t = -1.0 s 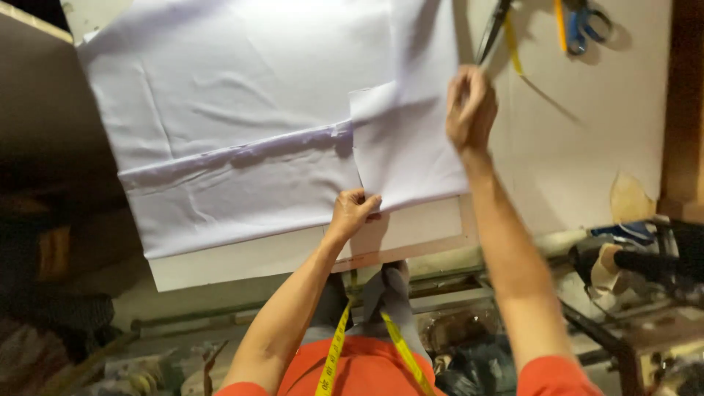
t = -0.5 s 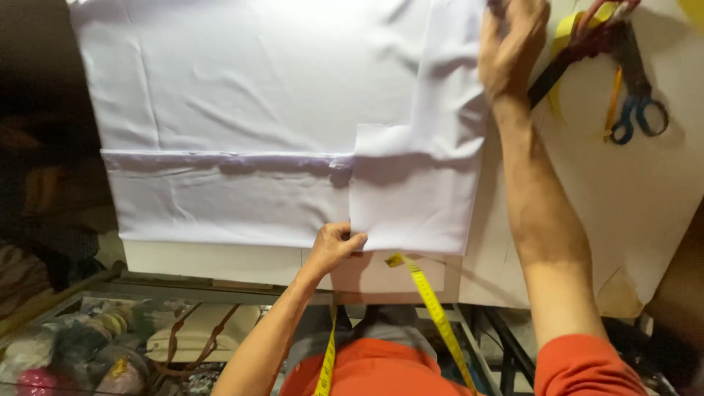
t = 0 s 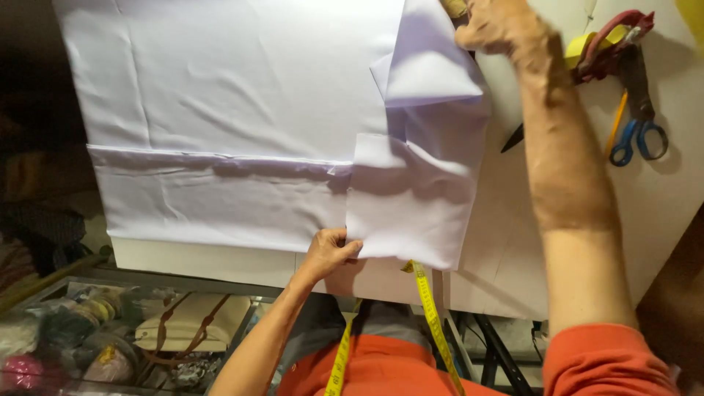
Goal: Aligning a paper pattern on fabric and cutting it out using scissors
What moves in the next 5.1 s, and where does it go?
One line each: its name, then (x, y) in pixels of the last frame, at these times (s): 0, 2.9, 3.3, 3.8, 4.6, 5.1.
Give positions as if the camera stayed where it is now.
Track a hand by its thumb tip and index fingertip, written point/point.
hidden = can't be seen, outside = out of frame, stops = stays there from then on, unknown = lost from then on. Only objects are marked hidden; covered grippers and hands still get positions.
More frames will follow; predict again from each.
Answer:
pale lavender fabric: (280, 126) (284, 122) (265, 146) (277, 131) (280, 132) (305, 163)
round tan fabric weight: (455, 8) hidden hidden outside stops
left hand: (360, 244)/(347, 255) (362, 241)/(361, 242) (365, 236)/(362, 240) (372, 242)/(369, 241) stops
right hand: (472, 33)/(477, 27) (144, 65)/(96, 18) (459, 304)/(470, 304) (427, 173)/(442, 155) (478, 280)/(486, 287) (446, 301)/(451, 307)

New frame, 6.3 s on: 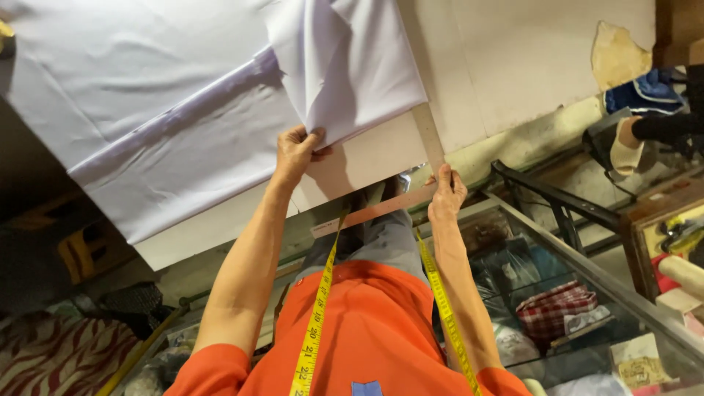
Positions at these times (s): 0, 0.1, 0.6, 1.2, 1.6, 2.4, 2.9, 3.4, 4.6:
pale lavender fabric: (215, 99) (213, 102) (215, 117) (214, 109) (211, 104) (208, 106) (183, 95) (195, 109) (216, 90)
L-shaped metal ruler: (433, 152) (433, 151) (433, 146) (434, 152) (460, 164) hidden hidden (653, 104) outside
left hand: (321, 131)/(321, 133) (320, 131)/(321, 133) (320, 133)/(319, 137) (318, 142)/(317, 154) (319, 141)/(317, 153) (321, 139)/(319, 152) (323, 139)/(321, 151) (322, 137)/(317, 156) (328, 142)/(326, 147)
right hand: (447, 165)/(438, 179) (447, 166)/(438, 179) (446, 166)/(437, 180) (447, 167)/(439, 181) (476, 187)/(469, 199) unknown

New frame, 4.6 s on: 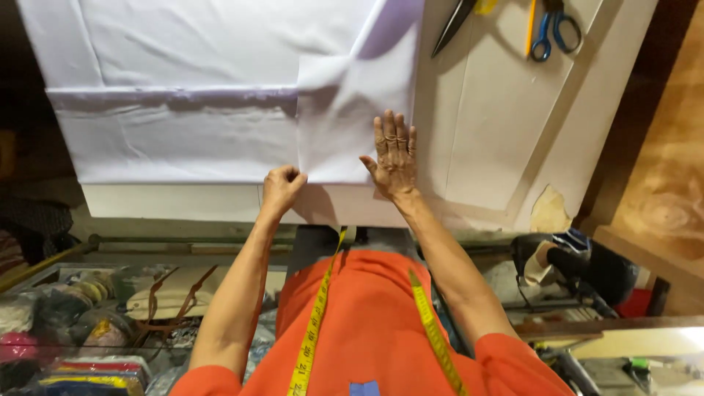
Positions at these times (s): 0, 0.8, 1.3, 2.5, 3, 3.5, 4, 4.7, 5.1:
pale lavender fabric: (225, 90) (237, 89) (220, 103) (215, 75) (225, 70) (236, 64) (236, 64) (247, 141) (250, 152)
left hand: (307, 177)/(302, 179) (319, 74)/(291, 57) (340, 159)/(336, 155) (278, 119)/(269, 112) unknown
right hand: (359, 155)/(377, 120) (363, 149)/(373, 120) (376, 144)/(376, 123) (354, 149)/(356, 118) (357, 151)/(361, 122) (358, 153)/(361, 124) (353, 148)/(358, 119) (350, 151)/(355, 118) (395, 210)/(402, 185)

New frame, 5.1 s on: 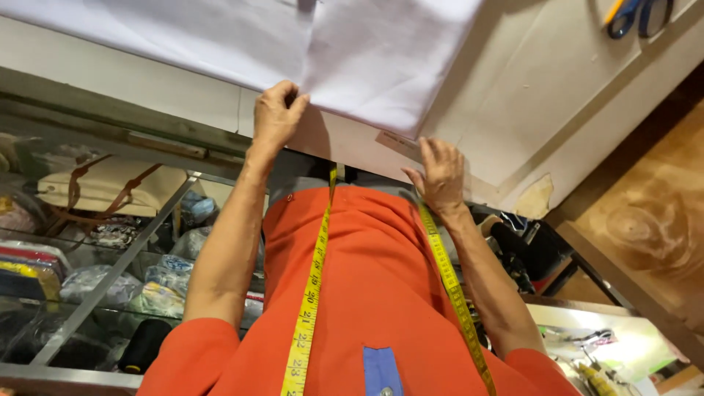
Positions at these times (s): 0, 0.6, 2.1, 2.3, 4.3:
pale lavender fabric: (264, 44) (237, 26) (281, 40) (261, 25) outside
right hand: (405, 164)/(421, 139) (380, 141)/(397, 100) (330, 142)/(324, 103) (329, 144)/(324, 103) (650, 36)/outside

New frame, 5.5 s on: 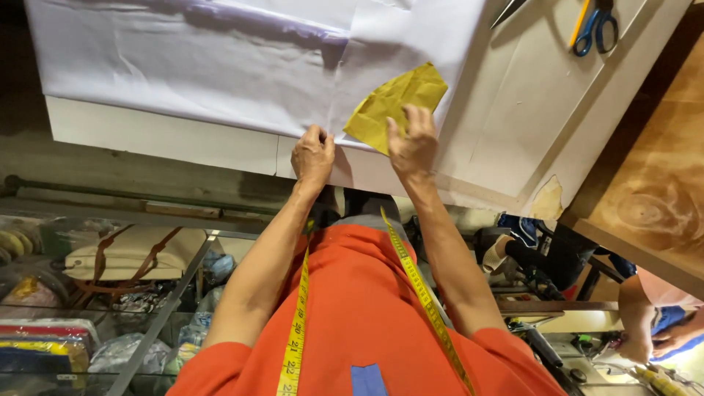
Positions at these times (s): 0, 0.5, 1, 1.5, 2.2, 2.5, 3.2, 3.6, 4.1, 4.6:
pale lavender fabric: (253, 64) (249, 66) (248, 64) (256, 59) (252, 61) (255, 60) (245, 58) (245, 62) (251, 77) (252, 78)
yellow paper pattern: (394, 105) (419, 114) (422, 61) (457, 122) (398, 93) (403, 82) (337, 48) (380, 93) (392, 105) (391, 102)
right hand: (388, 121)/(399, 108) (368, 121)/(373, 124) (471, 117)/(471, 99) (412, 143)/(428, 133) (420, 129)/(421, 112) (411, 117)/(414, 105) (373, 99)/(376, 85) (412, 134)/(413, 129) (422, 142)/(425, 136) (347, 159)/(359, 120)

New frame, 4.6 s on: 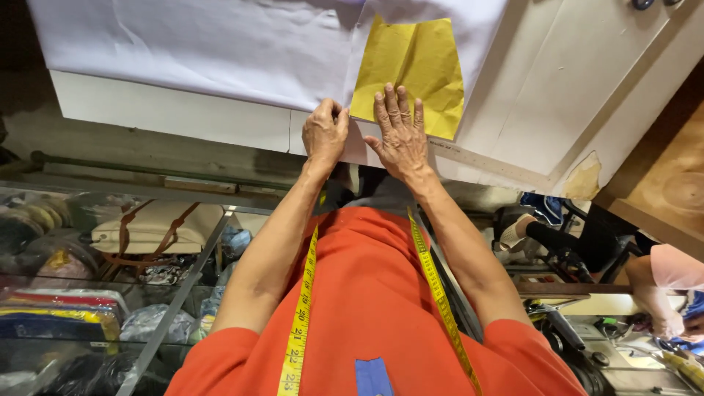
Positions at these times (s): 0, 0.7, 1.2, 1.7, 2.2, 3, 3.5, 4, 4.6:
pale lavender fabric: (259, 49) (260, 46) (260, 42) (260, 48) (260, 48) (271, 35) stops
left hand: (344, 111)/(340, 115) (355, 109)/(341, 116) (352, 111)/(340, 116) (359, 112)/(358, 116) (352, 114)/(354, 113) (371, 114)/(380, 102) (388, 125)/(409, 117) (407, 124)/(416, 121) (421, 124)/(430, 124)
right hand: (362, 137)/(375, 94) (358, 138)/(368, 97) (362, 141)/(372, 101) (360, 143)/(369, 102) (359, 143)/(368, 104) (395, 150)/(420, 114) (401, 151)/(427, 118) (444, 162)/(449, 138) (448, 161)/(457, 137)

